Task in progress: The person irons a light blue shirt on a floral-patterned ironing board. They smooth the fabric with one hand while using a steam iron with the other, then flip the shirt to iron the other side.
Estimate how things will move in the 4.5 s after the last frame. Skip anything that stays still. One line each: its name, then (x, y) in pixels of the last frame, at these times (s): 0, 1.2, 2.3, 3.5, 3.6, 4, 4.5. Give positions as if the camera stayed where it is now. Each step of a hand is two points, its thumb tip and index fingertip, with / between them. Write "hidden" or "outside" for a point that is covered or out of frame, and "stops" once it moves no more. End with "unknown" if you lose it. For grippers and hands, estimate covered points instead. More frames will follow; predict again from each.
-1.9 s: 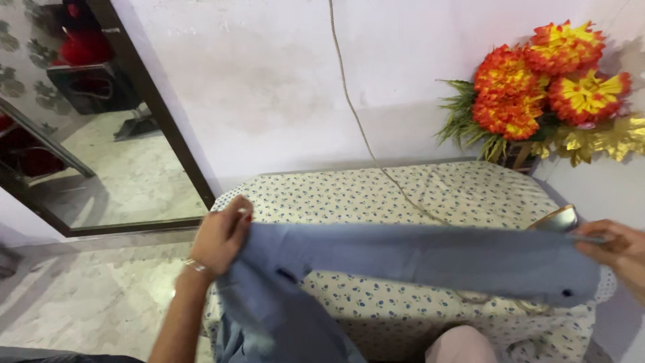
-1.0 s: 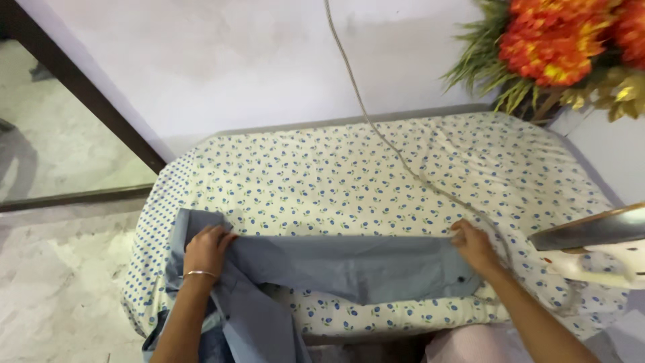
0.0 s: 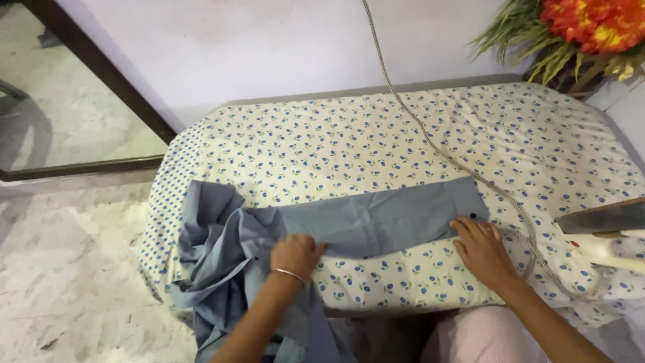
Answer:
light blue shirt: (272, 242) (266, 246) (267, 257) (269, 266) (271, 266) (270, 267) (264, 268)
left hand: (324, 247)/(310, 252) (284, 276)/(273, 263) (299, 290)/(287, 279) (267, 303)/(283, 287) (281, 298)/(282, 290) (337, 249)/(319, 225) (298, 238)/(264, 229)
right hand: (454, 243)/(454, 223) (472, 229)/(459, 218) (453, 235)/(459, 222) (473, 234)/(463, 229) (473, 233)/(463, 226) (362, 248)/(366, 218) (420, 220)/(441, 198)

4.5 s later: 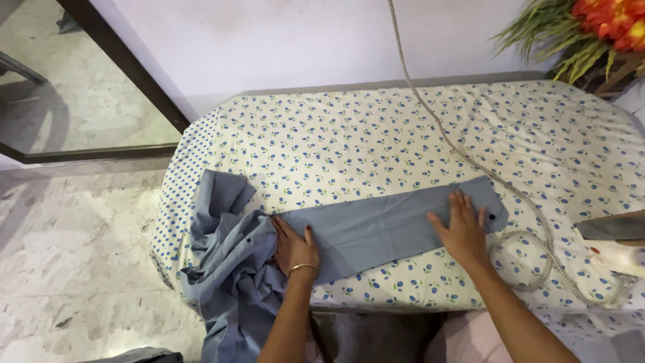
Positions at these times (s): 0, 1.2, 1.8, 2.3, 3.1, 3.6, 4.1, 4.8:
white and yellow corded iron: (616, 241) (572, 204) (406, 244) (412, 218) (413, 211) (448, 240) (443, 222) (447, 234)
left hand: (308, 227)/(274, 217) (321, 239)/(288, 221) (336, 241)/(317, 215) (318, 237)/(283, 219) stops
right hand: (431, 215)/(453, 193) (573, 211)/(583, 204) (400, 242)/(413, 229) (401, 214)/(420, 198) (403, 194)/(428, 189) (438, 217)/(451, 225) (441, 187)/(445, 202) (457, 195)/(451, 210)

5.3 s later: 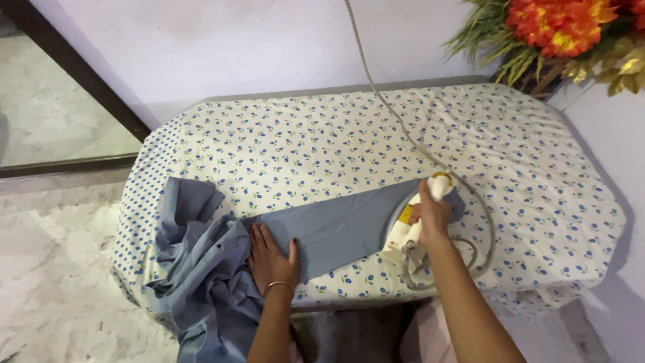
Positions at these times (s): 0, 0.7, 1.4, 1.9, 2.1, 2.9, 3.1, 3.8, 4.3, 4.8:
white and yellow corded iron: (415, 222) (402, 227) (391, 246) (382, 220) (380, 214) (364, 239) (354, 229) (336, 238) (310, 242) (285, 239)
left hand: (293, 240)/(258, 224) (294, 240)/(259, 225) (294, 239)/(259, 224) (294, 239)/(258, 225) (294, 241)/(258, 225) (294, 239)/(258, 225) (293, 242)/(258, 226) (252, 247)/(241, 228) (243, 255)/(234, 232) (242, 257)/(231, 232)
right hand: (422, 181)/(420, 198) (393, 197)/(400, 211) (373, 229)/(385, 235) (371, 201)/(379, 207) (367, 196)/(379, 199) (351, 218)/(364, 221) (341, 216)/(358, 202) (314, 239)/(334, 225) (284, 239)/(305, 225) (260, 237)/(279, 220)

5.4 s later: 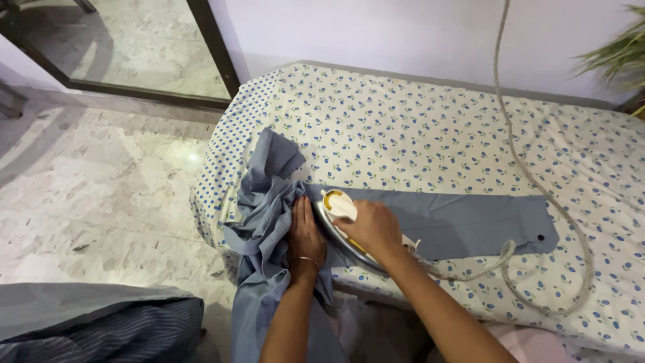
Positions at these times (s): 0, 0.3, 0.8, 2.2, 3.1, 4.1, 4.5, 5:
white and yellow corded iron: (357, 228) (344, 207) (354, 227) (378, 268) (378, 247) (357, 213) (358, 221) (359, 223)
right hand: (335, 222)/(354, 214) (321, 196)/(342, 192) (332, 218)/(355, 211) (359, 274)/(368, 255) (355, 249)/(371, 233) (327, 202)/(353, 194) (321, 194)/(357, 192) (324, 199)/(353, 200)

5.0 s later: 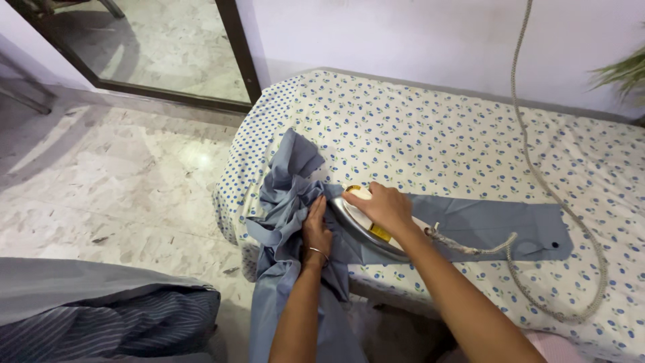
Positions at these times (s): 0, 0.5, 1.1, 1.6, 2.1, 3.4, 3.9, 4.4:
white and yellow corded iron: (377, 222) (378, 224) (368, 219) (457, 242) (501, 246) (505, 235) (502, 236) (468, 246)
left hand: (320, 228)/(323, 196) (318, 226)/(323, 197) (317, 226)/(323, 198) (333, 222)/(337, 196) (391, 233)/(376, 204) (392, 231)/(377, 203) (391, 232)/(376, 204) (364, 216)/(343, 189)
right hand: (344, 197)/(372, 199) (358, 204)/(377, 215) (348, 194)/(364, 209) (448, 209)/(457, 233) (500, 209)/(512, 232) (511, 197)/(510, 224) (503, 199)/(505, 222) (448, 220)/(459, 239)

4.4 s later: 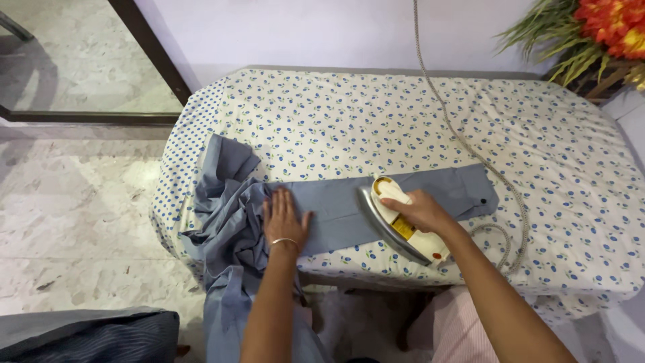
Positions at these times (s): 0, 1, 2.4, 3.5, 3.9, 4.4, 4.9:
white and yellow corded iron: (404, 222) (313, 214) (298, 214) (408, 219) (446, 217) (473, 225) (513, 242)
left hand: (309, 211)/(284, 188) (269, 216)/(267, 188) (263, 217)/(253, 186) (332, 219)/(314, 195) stops
right hand: (382, 201)/(397, 216) (288, 198)/(309, 202) (276, 190)/(293, 206) (394, 190)/(406, 212) (435, 185)/(449, 207) (462, 195)/(476, 218) (511, 226)/(515, 228)

